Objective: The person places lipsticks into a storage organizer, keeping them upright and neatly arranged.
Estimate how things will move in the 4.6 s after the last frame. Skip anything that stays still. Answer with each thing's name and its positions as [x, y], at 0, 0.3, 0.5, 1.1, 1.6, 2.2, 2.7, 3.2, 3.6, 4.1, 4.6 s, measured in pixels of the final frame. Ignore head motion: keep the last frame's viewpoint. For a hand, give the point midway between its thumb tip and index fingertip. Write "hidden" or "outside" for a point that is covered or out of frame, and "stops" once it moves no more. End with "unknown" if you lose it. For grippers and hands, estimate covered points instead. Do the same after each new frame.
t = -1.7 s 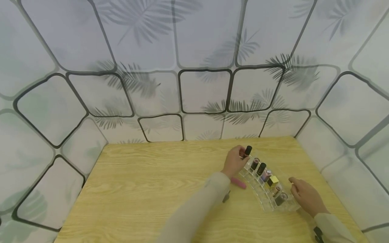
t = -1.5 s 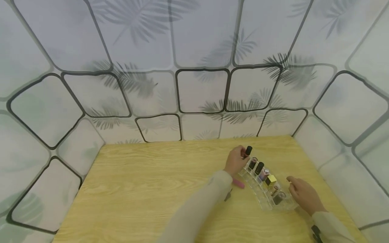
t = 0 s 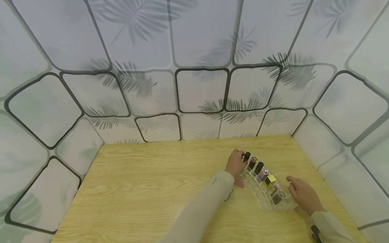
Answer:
pink lipstick tube: [238, 183] [238, 183] [238, 183] [238, 183] [237, 181] [237, 175] [234, 165] [236, 153] [240, 151] stops
left hand: [246, 159] [243, 159] [238, 162] [241, 181] [236, 181] [238, 176] [235, 167] [237, 154] [242, 152] stops

